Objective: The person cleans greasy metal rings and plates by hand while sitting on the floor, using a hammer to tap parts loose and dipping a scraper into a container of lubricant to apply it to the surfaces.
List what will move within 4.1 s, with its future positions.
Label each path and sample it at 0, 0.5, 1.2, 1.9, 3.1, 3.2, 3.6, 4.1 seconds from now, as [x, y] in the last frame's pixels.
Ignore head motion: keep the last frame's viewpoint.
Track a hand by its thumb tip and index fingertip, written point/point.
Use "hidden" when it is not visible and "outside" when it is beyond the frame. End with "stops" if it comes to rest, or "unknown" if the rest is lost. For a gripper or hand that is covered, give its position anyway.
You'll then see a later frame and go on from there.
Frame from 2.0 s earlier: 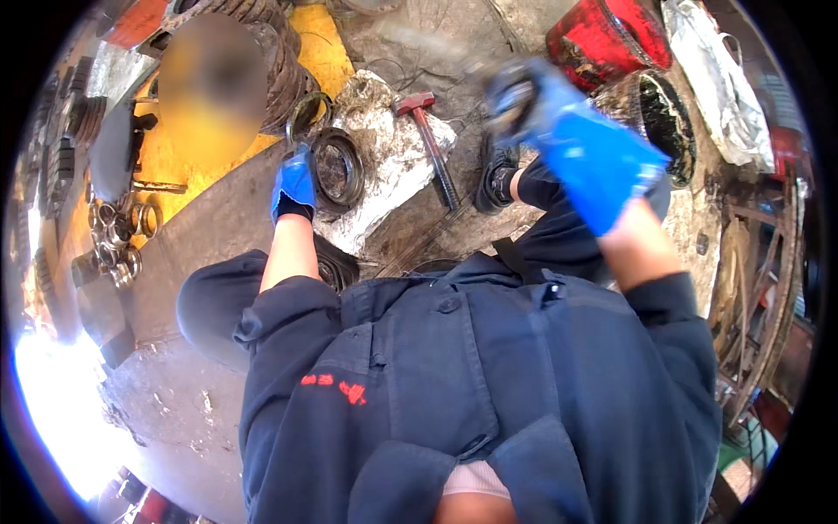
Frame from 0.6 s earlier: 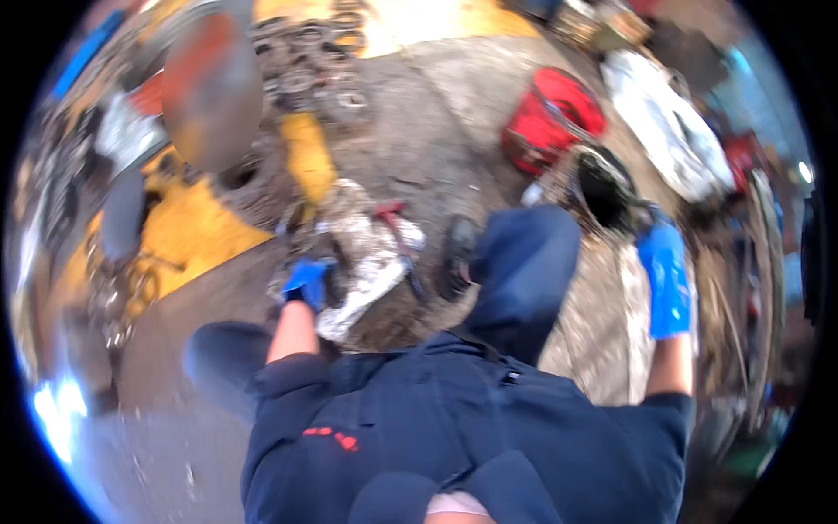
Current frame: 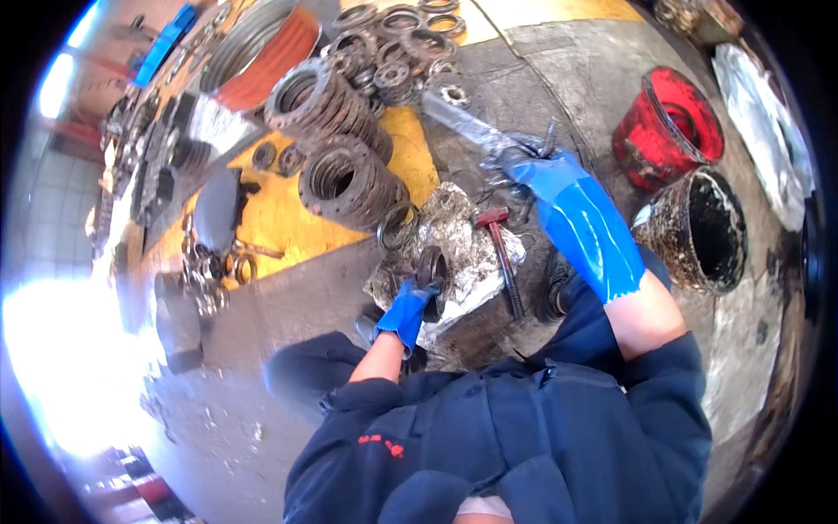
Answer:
flat metal scraper and steel rod: [492, 139] [506, 116] [487, 126] [456, 138] [353, 186] [352, 189] [322, 199] [325, 171]
rusty flange plate with bolt holes: [431, 282] [406, 255] [331, 193] [324, 167] stops
left hand: [438, 282]/[434, 275] [406, 254]/[404, 248] [346, 224]/[344, 205] [342, 187]/[344, 176] [178, 247]/[181, 236] [178, 247]/[180, 236] [179, 244]/[179, 231] [183, 246]/[187, 233]
right hand: [506, 152]/[504, 142] [527, 162]/[520, 156] [502, 151]/[498, 146] [478, 151]/[473, 153] [386, 168]/[355, 186] [388, 177]/[352, 190] [336, 203]/[328, 198] [347, 174]/[329, 166]

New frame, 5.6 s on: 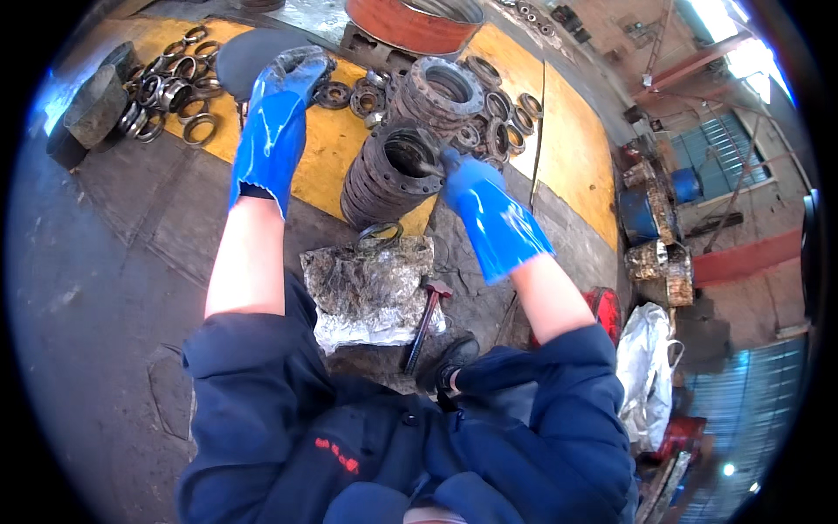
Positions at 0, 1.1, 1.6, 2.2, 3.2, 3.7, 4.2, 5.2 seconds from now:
flat metal scraper and steel rod: [443, 153] [471, 172] [442, 141] [468, 159] [436, 139] [442, 229] [463, 189] [554, 208]
left hand: [320, 62]/[325, 56] [348, 70]/[349, 65] [357, 66]/[354, 58] [367, 72]/[365, 64] [361, 68]/[364, 62] [354, 87]/[366, 70] [352, 91]/[367, 71] [369, 85]/[376, 76]
right hand: [454, 174]/[450, 164] [498, 194]/[471, 174] [467, 155]/[440, 141] [498, 174]/[470, 159] [449, 158]/[447, 148] [456, 256]/[446, 233] [468, 215]/[467, 199] [548, 222]/[546, 206]

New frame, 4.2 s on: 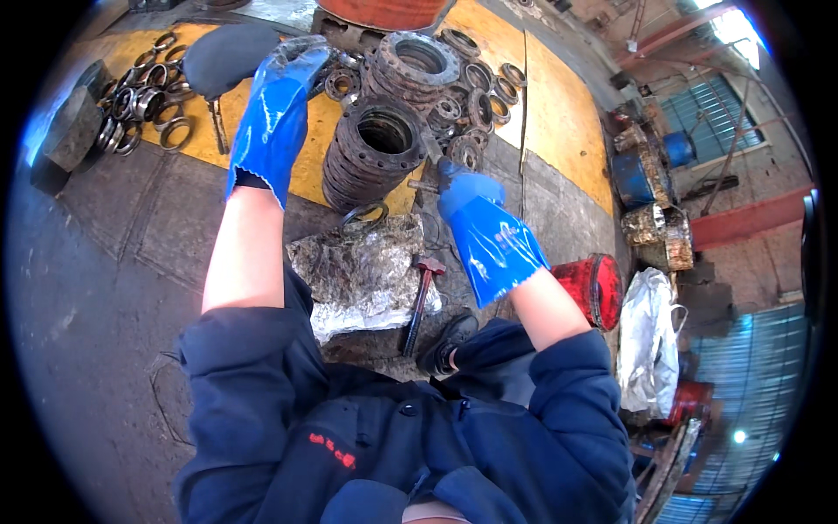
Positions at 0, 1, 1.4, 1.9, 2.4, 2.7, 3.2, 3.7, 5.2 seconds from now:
flat metal scraper and steel rod: [439, 160] [538, 172] [599, 386] [561, 424] [590, 421] [627, 294] [556, 239] [556, 240] [431, 200]
thin greasy metal ring: [364, 217] [364, 217] [364, 217] [364, 217] [364, 217] [364, 217] [364, 217] [376, 219] [447, 183]
left hand: [305, 71]/[320, 49] [322, 62]/[331, 53] [377, 116]/[380, 113] [388, 171]/[387, 168] [349, 192]/[338, 194] [332, 223]/[326, 221] [311, 222]/[313, 221] [339, 221]/[336, 218] [401, 180]/[403, 171]
right hand: [446, 186]/[444, 170] [533, 187]/[529, 170] [608, 406]/[602, 407] [561, 440]/[557, 431] [593, 429]/[588, 421] [638, 304]/[628, 300] [574, 250]/[545, 238] [575, 254]/[561, 243] [427, 262]/[439, 212]

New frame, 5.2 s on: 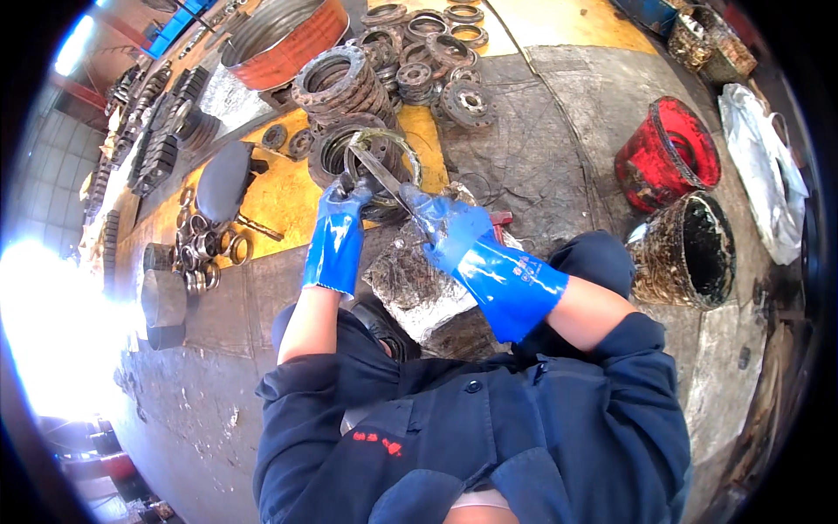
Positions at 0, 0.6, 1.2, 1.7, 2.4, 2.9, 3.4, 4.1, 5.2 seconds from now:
flat metal scraper and steel rod: [393, 186] [419, 166] [423, 159] [452, 146] [412, 196] [415, 193] [410, 203] [430, 193] [727, 310]
thin greasy metal ring: [382, 168] [385, 166] [382, 175] [378, 174] [348, 148] [350, 148] [341, 154] [345, 177] [431, 213]
left hand: [368, 184]/[371, 173] [370, 187]/[367, 176] [362, 194]/[362, 187] [345, 193]/[347, 189] [326, 173]/[333, 163] [331, 174]/[330, 162] [335, 175]/[332, 166] [329, 188]/[335, 179] [384, 206]/[392, 187]
right hand: [429, 239]/[409, 190] [423, 199]/[428, 179] [432, 182]/[432, 167] [456, 167]/[449, 168] [426, 195]/[418, 196] [435, 197]/[432, 201] [426, 226]/[422, 205] [459, 215]/[433, 193] [739, 320]/[729, 321]

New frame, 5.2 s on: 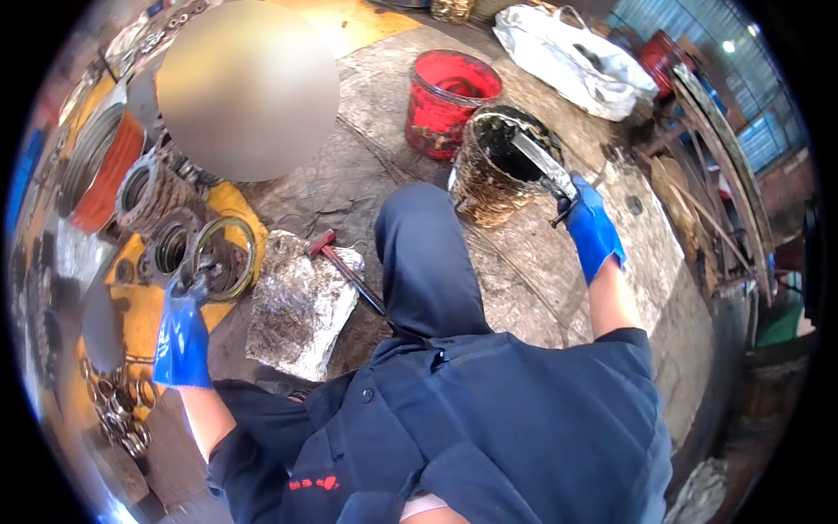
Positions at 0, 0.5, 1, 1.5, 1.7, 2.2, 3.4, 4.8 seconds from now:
flat metal scraper and steel rod: [553, 173] [573, 233] [238, 204] [213, 272] [217, 270] [223, 237] [242, 242] [524, 158]
thin greasy metal ring: [223, 258] [204, 253] [190, 258] [208, 307] [211, 309] [199, 306] [162, 278] [159, 247]
left hand: [199, 277]/[200, 260] [184, 278]/[179, 260] [179, 273]/[172, 251] [196, 310]/[192, 291] [196, 310]/[196, 294] [178, 294]/[181, 286] [147, 282]/[142, 272] [131, 260]/[136, 232]
right hand: [571, 171]/[562, 179] [588, 222]/[579, 221] [293, 206]/[260, 192] [250, 267]/[221, 269] [256, 264]/[223, 270] [250, 231]/[226, 227] [255, 227]/[253, 234] [531, 168]/[529, 161]

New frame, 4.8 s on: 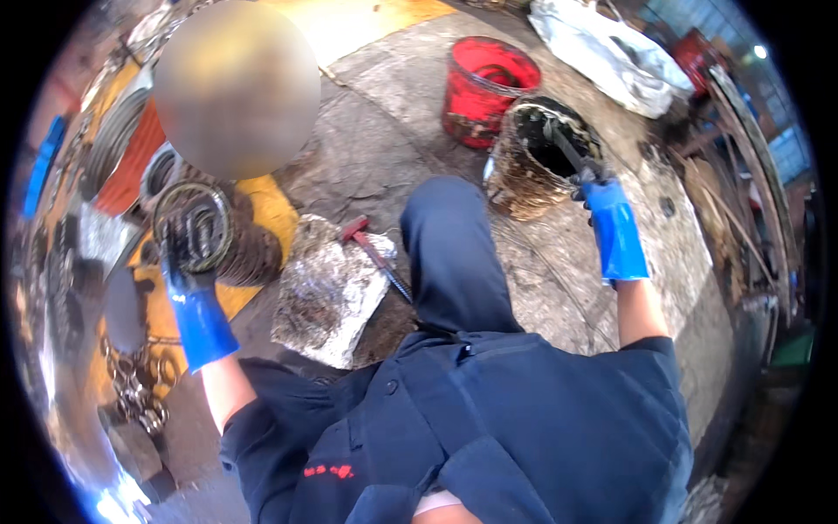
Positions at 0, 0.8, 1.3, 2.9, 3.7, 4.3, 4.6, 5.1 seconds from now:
flat metal scraper and steel rod: [576, 157] [531, 121] [278, 170] [275, 203] [281, 214] [273, 234] [266, 245] [460, 57]
thin greasy metal ring: [194, 227] [213, 214] [209, 209] [224, 257] [194, 246] [182, 235] [173, 240] [190, 223]
left hand: [164, 240]/[170, 211] [191, 224]/[193, 201] [204, 240]/[195, 215] [191, 248]/[195, 241] [168, 248]/[170, 231] [161, 253]/[163, 232] [140, 267]/[145, 243] [150, 249]/[156, 228]
right hand: [583, 168]/[581, 161] [556, 140]/[547, 126] [298, 167]/[287, 176] [286, 195]/[292, 201] [287, 194]/[287, 206] [290, 207]/[293, 220] [290, 218]/[289, 236] [516, 82]/[483, 90]

